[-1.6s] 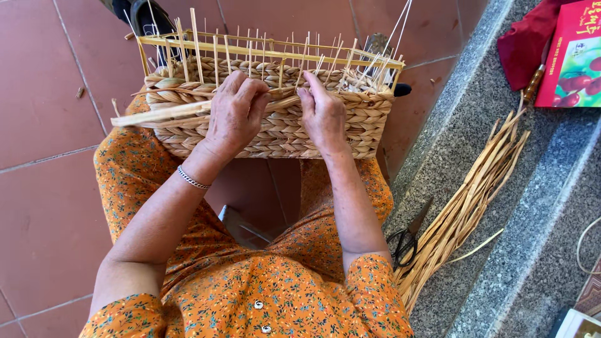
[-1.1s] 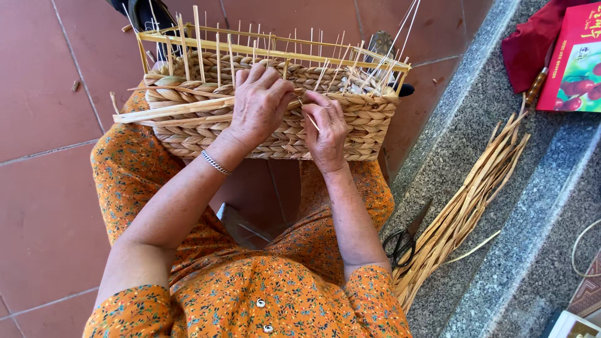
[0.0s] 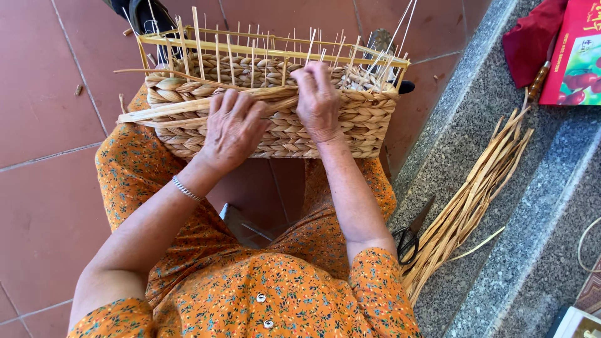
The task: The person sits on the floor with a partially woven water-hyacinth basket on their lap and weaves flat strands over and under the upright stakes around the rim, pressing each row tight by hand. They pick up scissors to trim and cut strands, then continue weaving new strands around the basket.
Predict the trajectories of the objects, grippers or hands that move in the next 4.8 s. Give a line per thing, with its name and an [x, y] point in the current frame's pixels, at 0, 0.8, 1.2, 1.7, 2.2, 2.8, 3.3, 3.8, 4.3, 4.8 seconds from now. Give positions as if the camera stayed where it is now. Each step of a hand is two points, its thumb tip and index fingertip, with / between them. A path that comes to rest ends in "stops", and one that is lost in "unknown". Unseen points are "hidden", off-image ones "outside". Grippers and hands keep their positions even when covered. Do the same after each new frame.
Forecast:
flat water-hyacinth weaving strands: [183, 109] [198, 72] [198, 67] [378, 17] [384, 38] [374, 45] [343, 55] [233, 77] [207, 83] [161, 103]
left hand: [266, 123]/[267, 108] [275, 96]/[281, 83] [278, 77]/[277, 70] [276, 72]/[273, 61] [277, 78]/[276, 67] [274, 79]/[265, 82] [251, 85]/[245, 82] [194, 81]/[201, 85] [141, 79]/[151, 86] [97, 93]/[116, 100]
right hand: [296, 72]/[296, 72] [298, 78]/[304, 68] [284, 76]/[293, 66] [297, 69]/[310, 46] [294, 79]/[294, 65] [293, 91]/[289, 82] [397, 97]/[407, 90] [389, 88]/[392, 89] [390, 87]/[394, 88] [363, 76]/[367, 72]

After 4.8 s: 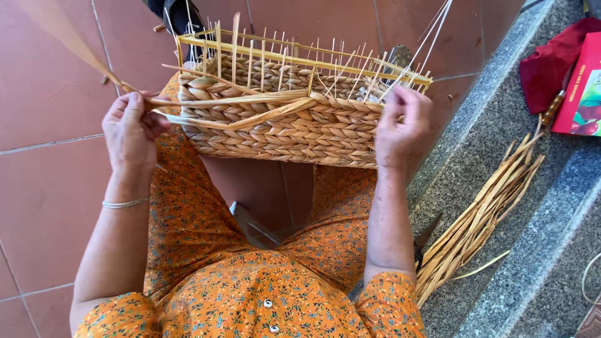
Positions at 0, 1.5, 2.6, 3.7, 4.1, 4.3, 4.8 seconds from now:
woven water-hyacinth basket: [296, 111] [284, 106] [290, 110] [302, 106] [299, 102] [294, 99] [287, 102]
flat water-hyacinth weaving strands: [188, 102] [185, 72] [185, 72] [185, 72] [185, 72] [185, 72] [229, 76]
left hand: [132, 90]/[149, 97] [244, 46]/[236, 52] [345, 62]/[333, 73] [366, 54]/[362, 54] outside [211, 30]/[212, 34] [233, 92]/[226, 76]
right hand: [389, 95]/[395, 91] [284, 45]/[280, 52] [381, 70]/[382, 76] [385, 62]/[384, 64] [382, 58]/[385, 59] [380, 56]/[385, 51] [357, 67]/[358, 65]

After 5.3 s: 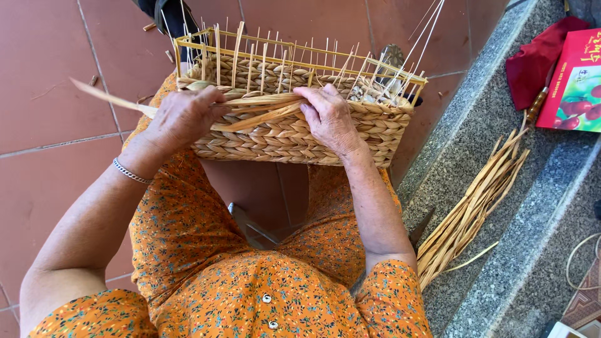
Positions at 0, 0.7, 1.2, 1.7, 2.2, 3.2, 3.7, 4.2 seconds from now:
flat water-hyacinth weaving strands: [239, 101] [235, 104] [213, 68] [231, 48] [225, 67] [212, 95] [212, 110] [207, 66]
left hand: [227, 110]/[220, 102] [218, 109]/[217, 104] [266, 111]/[279, 95] [291, 80]/[284, 88] [290, 117]/[293, 112] [171, 85]/[153, 75] [213, 118]/[209, 111] [247, 126]/[262, 115]
right hand: [302, 104]/[296, 90] [295, 111]/[291, 92] [302, 107]/[301, 94] [304, 96]/[308, 93] [294, 93]/[298, 90] [298, 87]/[317, 64] [293, 90]/[286, 77] [287, 95]/[289, 87]

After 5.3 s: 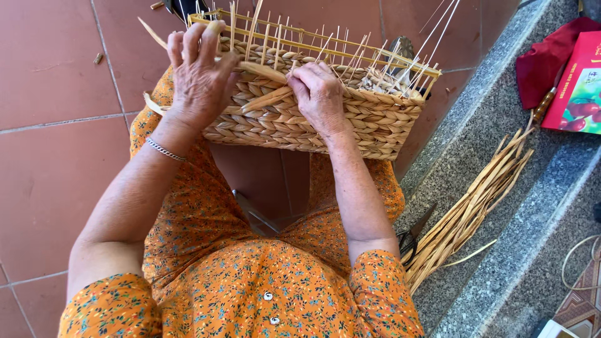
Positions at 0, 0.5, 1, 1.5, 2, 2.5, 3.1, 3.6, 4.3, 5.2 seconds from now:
woven water-hyacinth basket: [308, 99] [308, 98] [305, 101] [304, 96] [296, 99] stops
flat water-hyacinth weaving strands: [249, 68] [231, 77] [215, 70] [195, 7] [200, 15] [225, 55] [219, 74] stops
left hand: [234, 72]/[232, 62] [206, 79]/[200, 74] [220, 107]/[220, 95] [250, 81]/[264, 68] [255, 68]/[254, 67] [213, 54]/[207, 45] [201, 71]/[184, 68] [196, 79]/[184, 76] stops
right hand: [291, 78]/[294, 78] [290, 64]/[302, 45] [283, 60]/[278, 57] [284, 71]/[283, 60] [278, 71]/[275, 62] [272, 66]/[275, 64] [272, 59]/[278, 49] [280, 64]/[284, 56] [345, 78]/[343, 78] [340, 49]/[343, 49]

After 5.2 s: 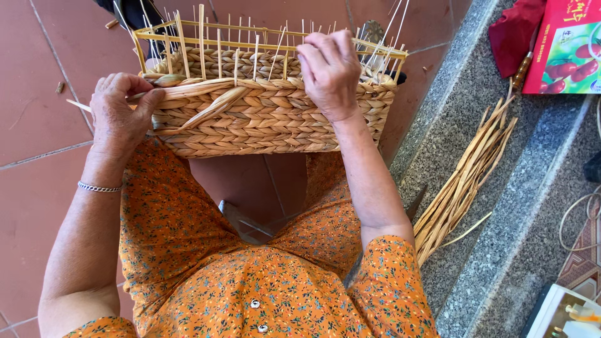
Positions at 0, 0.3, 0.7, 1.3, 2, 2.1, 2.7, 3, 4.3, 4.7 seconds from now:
woven water-hyacinth basket: [268, 101] [269, 101] [272, 97] [273, 95] [275, 91] [274, 89] [272, 90] [275, 90] [263, 89] [257, 83]
flat water-hyacinth weaving strands: [183, 90] [185, 90] [188, 87] [184, 88] [159, 11] [157, 5] [183, 65] [187, 80] [139, 18] [132, 11]
left hand: [159, 96]/[146, 96] [161, 96]/[146, 94] [162, 89]/[147, 87] [185, 102]/[174, 101] [219, 59]/[218, 54] [220, 49]/[217, 47] [168, 73]/[163, 57] [171, 85]/[164, 86] [186, 69]/[176, 25] [175, 42]/[181, 45]
right hand: [300, 46]/[303, 46] [307, 35]/[305, 47] [309, 45]/[310, 39] [232, 88]/[222, 70] [229, 66]/[226, 59] [230, 64]/[228, 56] [221, 68]/[223, 66] [221, 57]/[227, 61] [220, 68]/[213, 63] [211, 53]/[204, 47]

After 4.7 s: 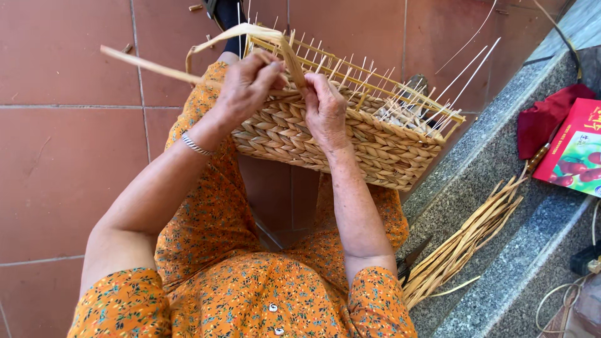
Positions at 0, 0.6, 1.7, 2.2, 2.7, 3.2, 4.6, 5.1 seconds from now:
flat water-hyacinth weaving strands: [254, 31] [245, 77] [187, 62] [275, 35] [252, 71] [243, 83] hidden hidden
bundle of dried water-hyacinth strands: [462, 242] [462, 242] [462, 242] [462, 242] [462, 242] [462, 242] [415, 296] [422, 295]
left hand: [279, 67]/[281, 69] [230, 65]/[224, 59] [243, 85]/[252, 75] [285, 69]/[278, 68] [252, 84]/[252, 60] [236, 75]/[227, 74] unknown
right hand: [304, 84]/[303, 78] [294, 80]/[295, 82] [277, 87]/[281, 81] [287, 83]/[289, 76] [278, 82]/[273, 79] [284, 109]/[287, 100] [397, 298]/[401, 303] [431, 311]/[427, 307]

